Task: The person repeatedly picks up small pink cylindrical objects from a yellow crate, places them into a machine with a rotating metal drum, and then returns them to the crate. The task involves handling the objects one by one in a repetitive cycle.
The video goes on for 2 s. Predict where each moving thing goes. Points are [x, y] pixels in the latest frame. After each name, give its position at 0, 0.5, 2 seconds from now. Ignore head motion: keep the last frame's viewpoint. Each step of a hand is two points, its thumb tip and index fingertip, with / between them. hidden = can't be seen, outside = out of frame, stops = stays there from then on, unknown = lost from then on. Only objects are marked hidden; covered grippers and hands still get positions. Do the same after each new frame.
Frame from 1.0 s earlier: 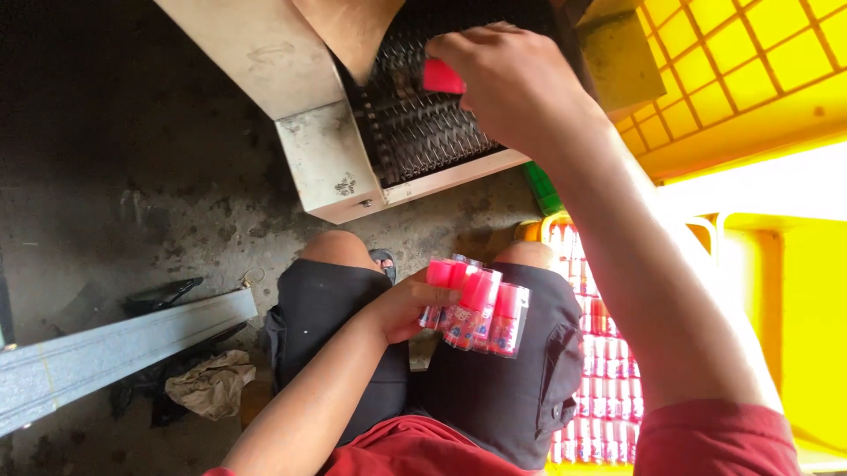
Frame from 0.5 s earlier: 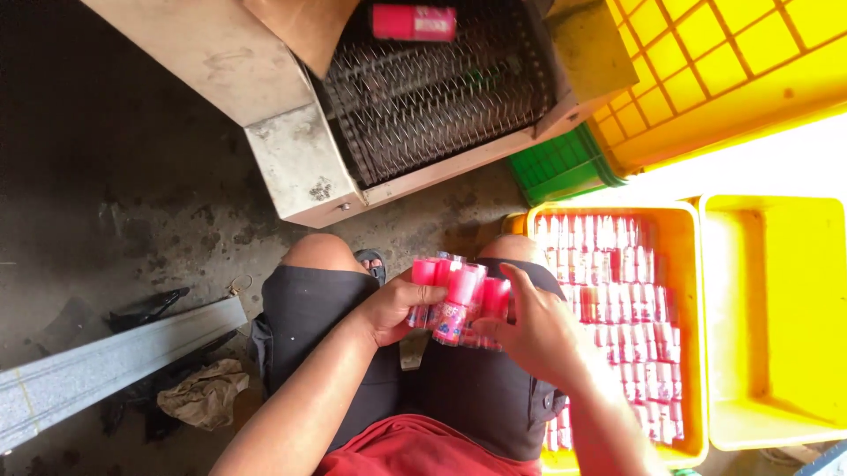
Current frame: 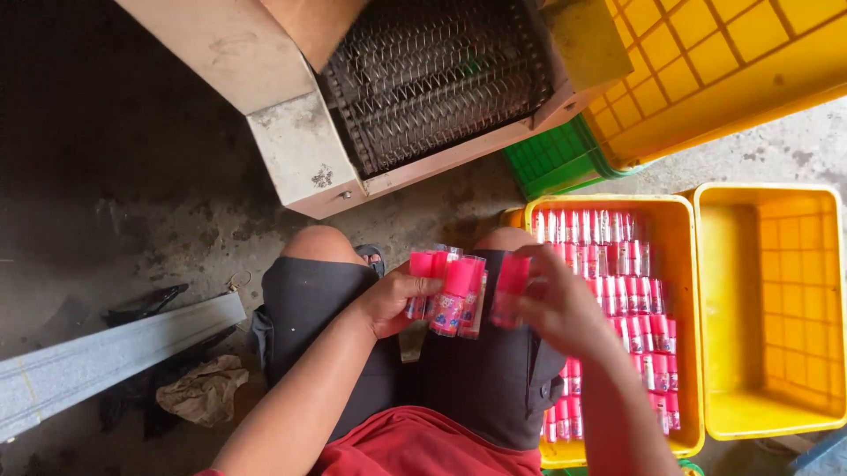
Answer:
small pink bottle: [510, 291] [445, 72] hidden
small pink bottle: [453, 296] [447, 293] [495, 164]
right hand: [495, 308]/[505, 258] [476, 61]/[458, 30] [494, 192]/[498, 123]

